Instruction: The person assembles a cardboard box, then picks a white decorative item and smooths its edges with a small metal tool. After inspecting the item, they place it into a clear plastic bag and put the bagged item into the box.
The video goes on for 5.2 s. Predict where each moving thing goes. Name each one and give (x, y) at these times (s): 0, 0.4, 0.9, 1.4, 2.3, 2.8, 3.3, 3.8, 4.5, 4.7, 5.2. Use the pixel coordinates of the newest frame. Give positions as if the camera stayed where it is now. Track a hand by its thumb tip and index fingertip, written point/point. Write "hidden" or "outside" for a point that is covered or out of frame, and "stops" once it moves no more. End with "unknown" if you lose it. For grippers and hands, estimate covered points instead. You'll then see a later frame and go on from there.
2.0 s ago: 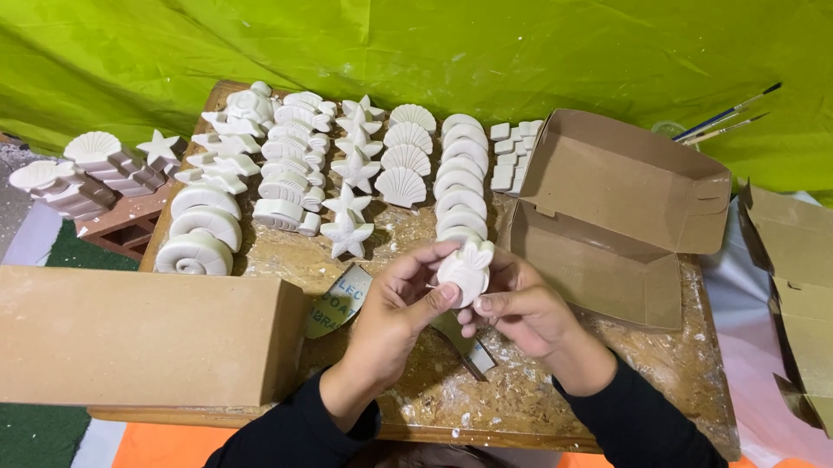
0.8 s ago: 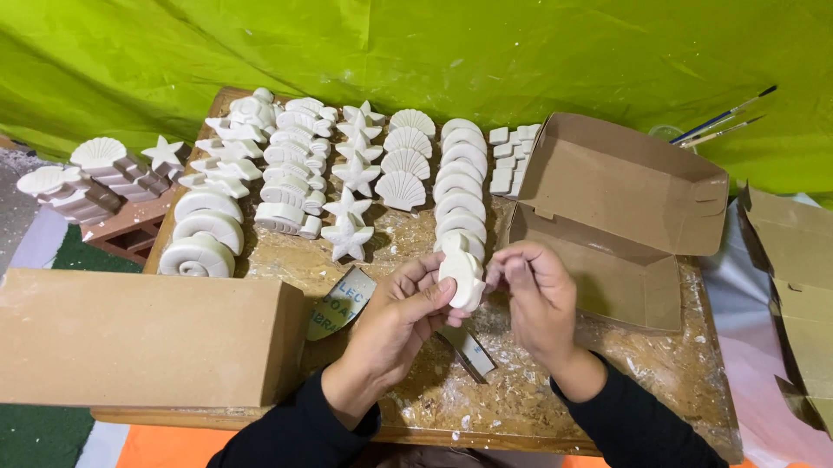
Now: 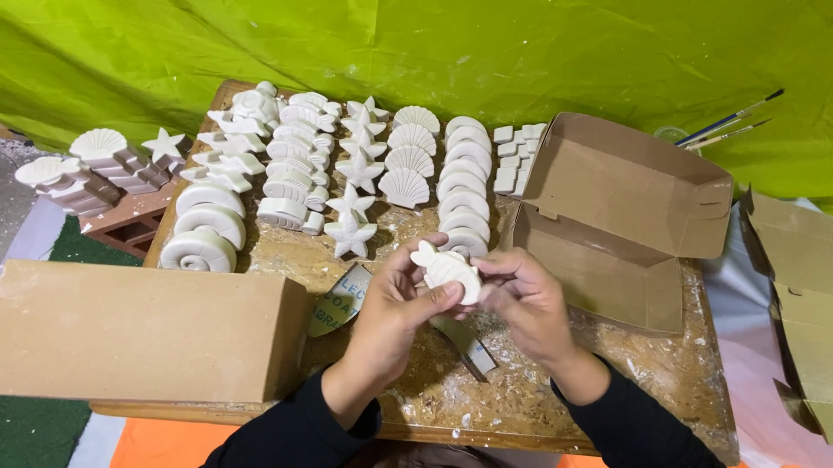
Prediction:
white plaster fish figure: (448, 272) (450, 284) (453, 277) (462, 283) (461, 288) (453, 279) (469, 302) (429, 288) (420, 281) (416, 277) (447, 272)
left hand: (460, 294)/(449, 241) (439, 276)/(443, 253) (456, 295)/(441, 243) (406, 265)/(429, 240) (433, 283)/(433, 263) (441, 283)/(454, 247) (456, 288)/(478, 257) (413, 253)/(458, 251) (409, 244)/(435, 248) (397, 240)/(426, 234) (444, 280)/(444, 251)
right hand: (482, 293)/(477, 266) (469, 308)/(474, 268) (474, 299)/(480, 267) (483, 302)/(490, 273) (477, 317)/(494, 291) (455, 354)/(474, 297) (485, 339)/(494, 250) (428, 381)/(438, 272) outside/(376, 350) (439, 372)/(425, 347) (461, 305)/(477, 291)

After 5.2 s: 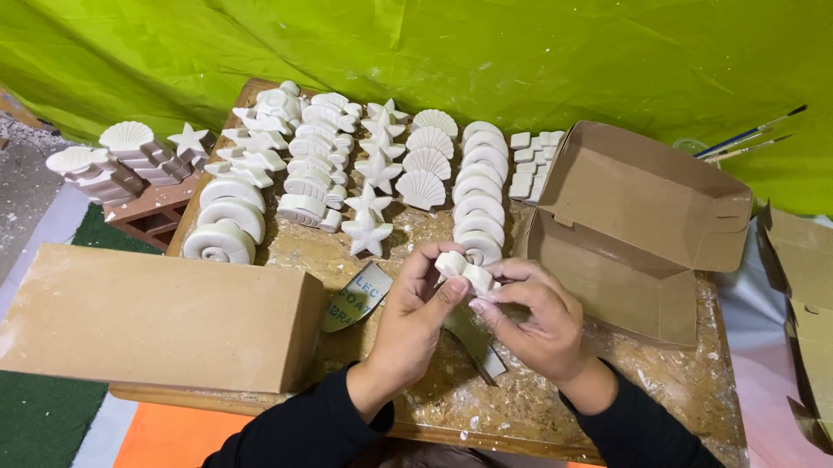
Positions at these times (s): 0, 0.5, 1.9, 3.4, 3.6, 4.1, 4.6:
white plaster fish figure: (466, 274) (469, 293) (470, 297) (471, 288) (473, 297) (478, 282) (479, 294)
left hand: (464, 281)/(464, 253) (465, 300)/(465, 282) (443, 289)/(455, 281) (453, 283)/(463, 251) (451, 284)/(462, 260) (495, 319)/(473, 242) (486, 307)/(467, 257)
right hand: (479, 308)/(495, 294) (481, 311)/(495, 284) (481, 318)/(493, 292) (478, 310)/(489, 277) (473, 320)/(484, 279) (490, 290)/(480, 275) (494, 291)/(480, 282)

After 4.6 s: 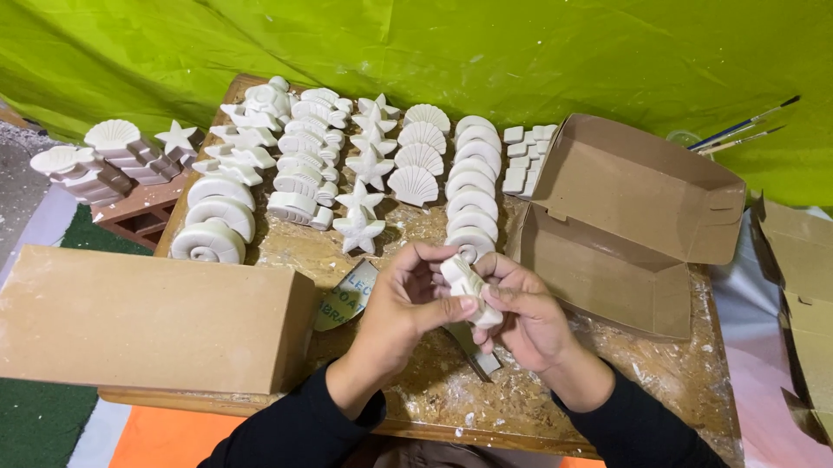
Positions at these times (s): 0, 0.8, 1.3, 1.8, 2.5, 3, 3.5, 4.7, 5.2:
white plaster fish figure: (471, 291) (466, 277) (459, 287) (469, 304) (415, 304) (423, 297) (505, 344) (475, 336) (457, 299)
clear plastic bag: hidden hidden hidden hidden outside outside (641, 263) (519, 255) (487, 243)
left hand: (478, 304)/(459, 254) (446, 267)/(445, 248) (452, 261)/(469, 243) (463, 281)/(473, 257) (404, 283)/(416, 266) (414, 279)/(430, 258) (500, 327)/(522, 303) (472, 315)/(494, 290) (443, 280)/(461, 247)
right hand: (486, 288)/(473, 279) (503, 289)/(478, 267) (482, 300)/(471, 269) (615, 324)/(588, 318) outside outside (720, 297)/(694, 309) (523, 260)/(517, 259) (548, 273)/(543, 261)

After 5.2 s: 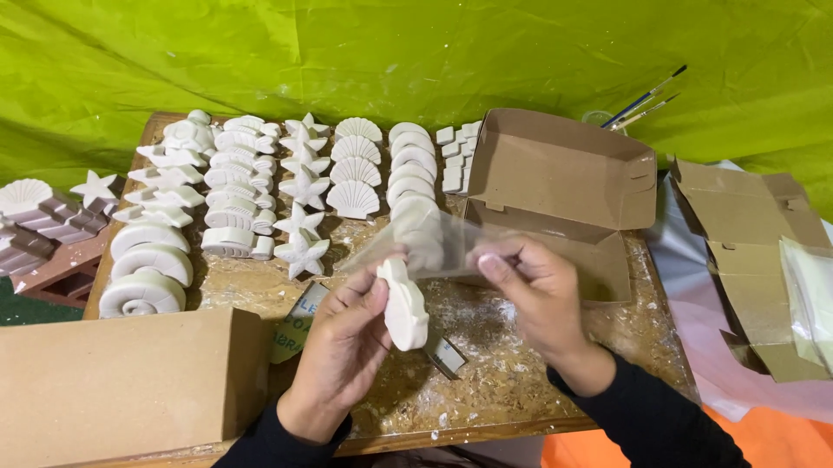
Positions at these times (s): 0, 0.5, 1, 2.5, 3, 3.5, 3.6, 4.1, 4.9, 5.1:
white plaster fish figure: (404, 306) (421, 342) (398, 307) (484, 185) (497, 288) (496, 280) (503, 255) (471, 232) (465, 248) (466, 250)
clear plastic bag: (423, 247) (511, 297) (392, 249) (419, 286) (424, 280) (425, 282) (429, 282) (431, 289) (429, 301) (426, 304)
left hand: (385, 290)/(401, 254) (416, 324)/(431, 295) (386, 293)/(392, 263) (419, 265)/(397, 223) (403, 281)/(418, 246) (409, 274)/(404, 272) (415, 271)/(402, 270) (416, 275)/(400, 284) (417, 282)/(407, 286) (425, 283)/(408, 281)
right hand: (485, 265)/(478, 254) (500, 268)/(501, 282) (424, 294)/(426, 264) (483, 197)/(479, 118) (509, 302)/(451, 253) (500, 288)/(455, 253) (510, 271)/(465, 203) (470, 257)/(474, 197) (466, 272)/(464, 220) (472, 275)/(470, 215)

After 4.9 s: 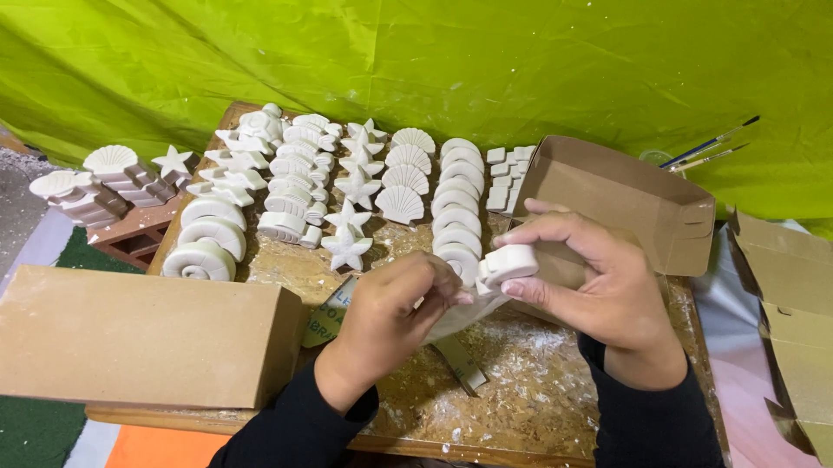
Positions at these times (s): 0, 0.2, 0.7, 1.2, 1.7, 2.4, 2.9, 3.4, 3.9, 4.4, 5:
white plaster fish figure: (509, 266) (509, 268) (492, 287) (493, 308) (483, 337) (572, 252) hidden hidden hidden (495, 306) (476, 268)
clear plastic bag: (465, 313) (461, 315) (452, 320) (457, 329) (456, 354) (529, 294) (558, 300) (565, 261) (599, 280) (590, 300) (555, 281)
left hand: (455, 293)/(445, 295) (463, 295)/(447, 290) (457, 285)/(457, 271) (469, 289)/(464, 285) (475, 299)/(473, 287) (550, 188)/(551, 182) (641, 184)/(621, 194) (624, 200)/(601, 207) (560, 288)/(513, 178) (464, 301)/(457, 295) (466, 304)/(439, 247)
right hand: (507, 290)/(512, 240) (511, 294)/(519, 235) (496, 298)/(490, 263) (490, 312)/(489, 290) (485, 329)/(468, 321) (580, 223)/(561, 210) (620, 243)/(619, 220) (598, 287)/(579, 179) (517, 335)/(508, 302) (522, 308)/(520, 287) (514, 279)/(518, 255)

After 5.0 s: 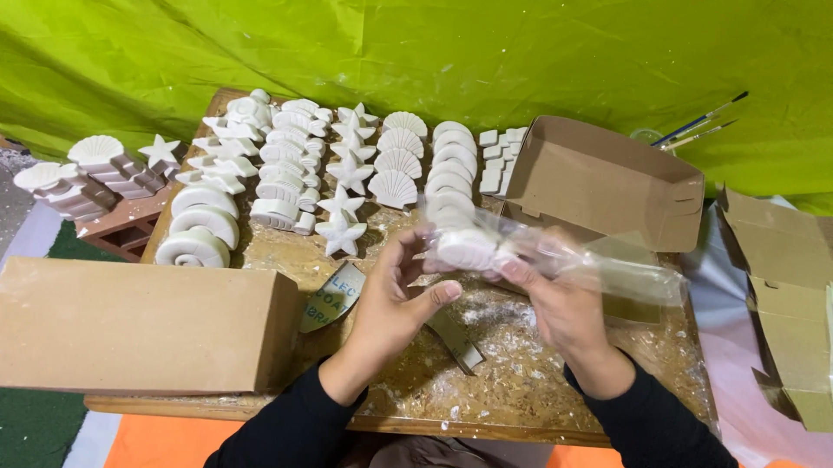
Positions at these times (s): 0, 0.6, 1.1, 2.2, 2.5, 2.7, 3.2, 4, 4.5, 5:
white plaster fish figure: (469, 250) (436, 266) (444, 278) (467, 280) (493, 240) (475, 242) (431, 255) (431, 273) (424, 266) (461, 254)
clear plastic bag: (547, 260) (510, 254) (493, 269) (498, 275) (503, 259) (492, 259) (458, 270) (485, 273) (446, 275) (466, 269)
left hand: (459, 286)/(432, 230) (423, 268)/(420, 241) (435, 278)/(423, 251) (427, 275)/(429, 267) (438, 282)/(438, 281) (447, 296)/(443, 285) (442, 284)/(402, 242) (416, 288)/(421, 257) (424, 279)/(414, 241) (444, 289)/(431, 250)
right hand: (507, 260)/(510, 236) (655, 269)/(632, 254) (542, 290)/(520, 289) (496, 310)/(495, 302) (528, 291)/(523, 264) (506, 286)/(503, 262) (460, 285)/(459, 276) (582, 263)/(511, 275) (460, 296)/(464, 265) (478, 277)/(479, 273)

